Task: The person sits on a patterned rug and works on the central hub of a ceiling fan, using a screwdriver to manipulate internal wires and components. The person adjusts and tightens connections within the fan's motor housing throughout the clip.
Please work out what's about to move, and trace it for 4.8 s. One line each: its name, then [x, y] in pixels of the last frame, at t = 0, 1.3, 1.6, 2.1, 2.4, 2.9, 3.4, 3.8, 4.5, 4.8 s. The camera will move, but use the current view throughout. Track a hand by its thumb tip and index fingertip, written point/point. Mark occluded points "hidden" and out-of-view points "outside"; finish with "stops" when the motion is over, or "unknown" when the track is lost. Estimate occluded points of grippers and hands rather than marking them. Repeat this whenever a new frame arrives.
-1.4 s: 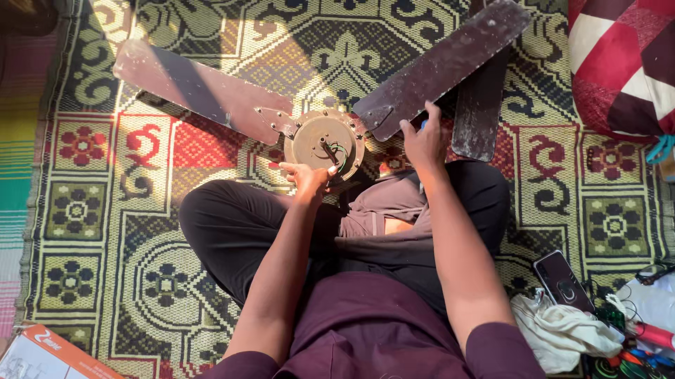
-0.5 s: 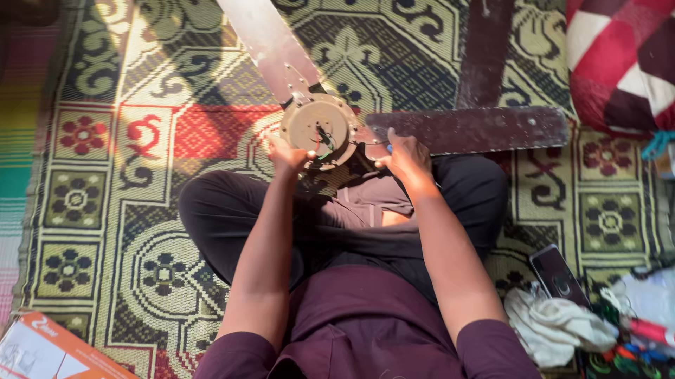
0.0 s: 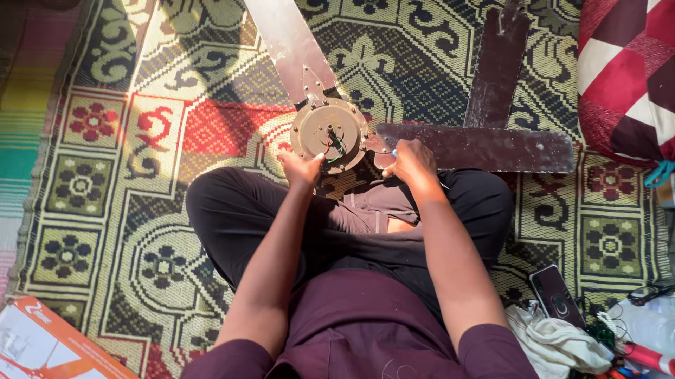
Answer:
left hand: [322, 155]/[291, 150] [335, 162]/[306, 145] [334, 159]/[310, 144] [335, 160]/[312, 144] [337, 160]/[312, 144] [332, 163]/[301, 122] [326, 142]/[307, 120] [376, 107]/[386, 92] [384, 103]/[380, 96] [385, 121]/[386, 124]
right hand: [384, 173]/[398, 152] [382, 109]/[390, 89] [380, 109]/[387, 87] [373, 110]/[379, 96] [372, 109]/[379, 94] [379, 109]/[385, 93] [374, 112]/[379, 98] [374, 106]/[373, 103] [377, 108]/[384, 108] [381, 110]/[385, 110]

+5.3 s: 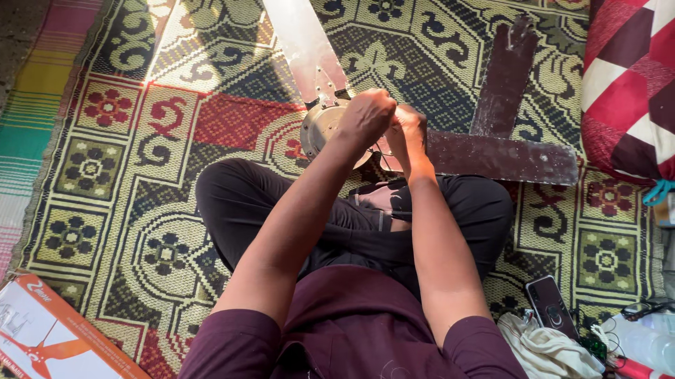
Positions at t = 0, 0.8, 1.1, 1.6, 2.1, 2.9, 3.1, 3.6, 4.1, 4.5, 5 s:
left hand: [390, 115]/[380, 114] [384, 113]/[379, 108] [377, 117]/[381, 112] [383, 112]/[382, 105] [383, 110]/[387, 104] [373, 114]/[383, 114] [372, 116]/[380, 115] [383, 111]/[381, 108] [386, 112]/[380, 113] [371, 114]/[376, 111] [378, 110]/[369, 112]
right hand: [383, 111]/[391, 116] [378, 115]/[381, 114] [382, 108]/[384, 108] [388, 111]/[388, 109] [382, 110]/[385, 116] [380, 113]/[385, 113] [380, 114]/[388, 112] [381, 105]/[382, 106] [378, 112]/[382, 114] [373, 115]/[378, 113] [380, 123]/[388, 114]

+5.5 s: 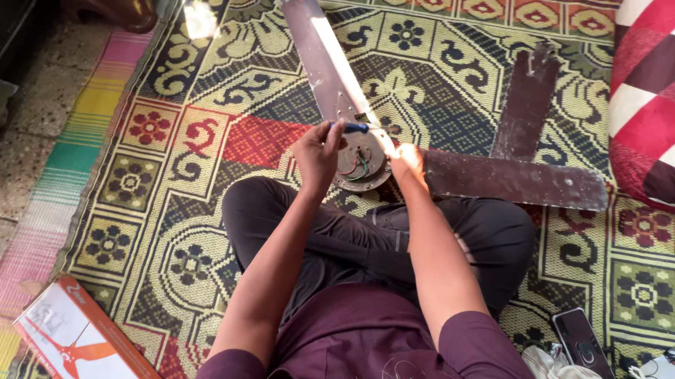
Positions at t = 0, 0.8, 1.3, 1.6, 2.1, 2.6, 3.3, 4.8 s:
blue-handled screwdriver: [361, 128] [357, 130] [370, 140] [372, 138] [376, 148] [389, 125] [401, 135] [395, 141]
left hand: [341, 121]/[341, 126] [335, 136]/[341, 136] [346, 147]/[350, 146] [349, 147]/[352, 144] [357, 153]/[357, 146] [395, 126]/[394, 110] [403, 137]/[401, 134] [399, 142]/[398, 136]
right hand: [384, 150]/[393, 153] [394, 158]/[389, 155] [386, 154]/[396, 159] [388, 156]/[398, 159] [409, 142]/[410, 142] [389, 146]/[391, 134] [390, 162]/[388, 159] [388, 160]/[388, 151]

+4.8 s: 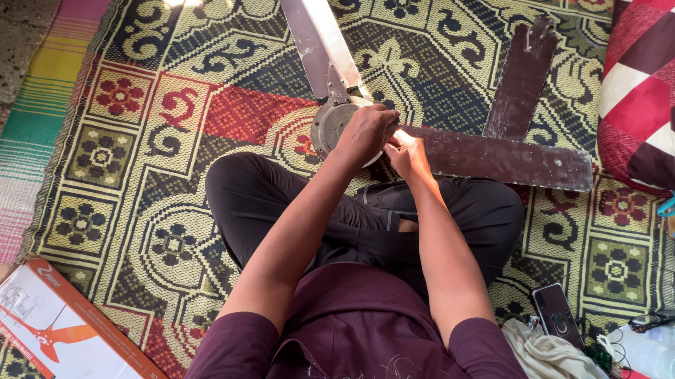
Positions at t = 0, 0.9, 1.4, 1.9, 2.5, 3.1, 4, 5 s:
blue-handled screwdriver: [392, 124] [392, 123] [392, 134] [402, 134] [394, 132] [404, 133] hidden hidden
left hand: [398, 127]/[398, 119] [391, 125]/[381, 122] [383, 130]/[384, 131] [386, 132]/[384, 135] [386, 132]/[382, 125] [396, 132]/[382, 134] [387, 133]/[383, 130] [402, 135]/[382, 123]
right hand: [384, 144]/[384, 134] [387, 127]/[393, 134] [385, 126]/[389, 125] [386, 129]/[395, 127] [384, 136]/[392, 131] [390, 130]/[400, 138] [380, 132]/[387, 130] [382, 134]/[388, 129]

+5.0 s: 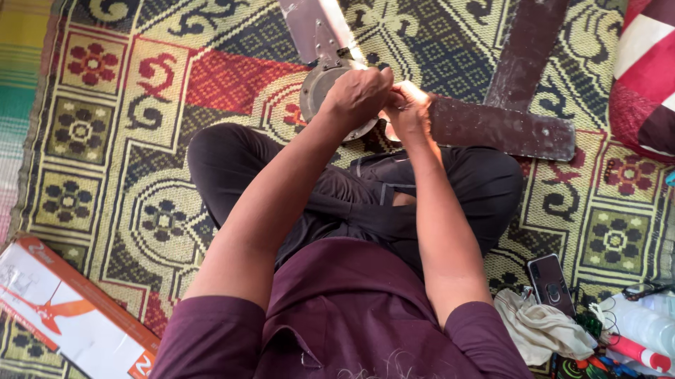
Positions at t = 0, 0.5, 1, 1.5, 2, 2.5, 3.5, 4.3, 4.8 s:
blue-handled screwdriver: hidden hidden hidden hidden hidden hidden hidden [378, 83] [336, 97]
left hand: [399, 99]/[378, 85] [386, 101]/[378, 90] [384, 92]/[373, 86] [382, 95]/[381, 88] [376, 101]/[383, 93] [398, 92]/[388, 76] [399, 99]/[375, 86] [383, 85]/[363, 77] [304, 81]/[304, 96]
right hand: [377, 97]/[384, 92] [384, 97]/[385, 94] [389, 87]/[389, 83] [376, 102]/[387, 99] [380, 99]/[383, 89] [390, 87]/[392, 90] [386, 97]/[389, 89] [391, 104]/[397, 101] [378, 116]/[391, 123]

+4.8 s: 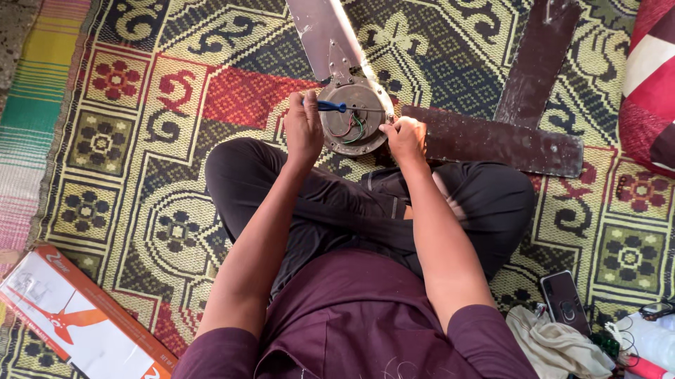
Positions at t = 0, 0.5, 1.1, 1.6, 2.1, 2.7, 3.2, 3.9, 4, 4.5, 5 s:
blue-handled screwdriver: [342, 107] [337, 111] [302, 137] [306, 131] [309, 131] [311, 133] [313, 134] [318, 134] [317, 135] [314, 137] [323, 140]
left hand: [312, 92]/[311, 105] [301, 106]/[313, 122] [284, 125]/[303, 144] [285, 124]/[301, 144] [287, 124]/[302, 142] [289, 121]/[302, 136] [291, 121]/[304, 143] [295, 122]/[307, 139] [296, 122]/[307, 141] [293, 122]/[306, 141] [302, 124]/[314, 135]
right hand: [381, 127]/[394, 133] [386, 130]/[388, 126] [381, 127]/[391, 130] [382, 132]/[387, 128] [381, 127]/[394, 132] [383, 130]/[385, 127] [383, 128]/[393, 136] [383, 129]/[387, 126] [385, 127]/[389, 124] [391, 117]/[394, 114] [418, 98]/[420, 96]

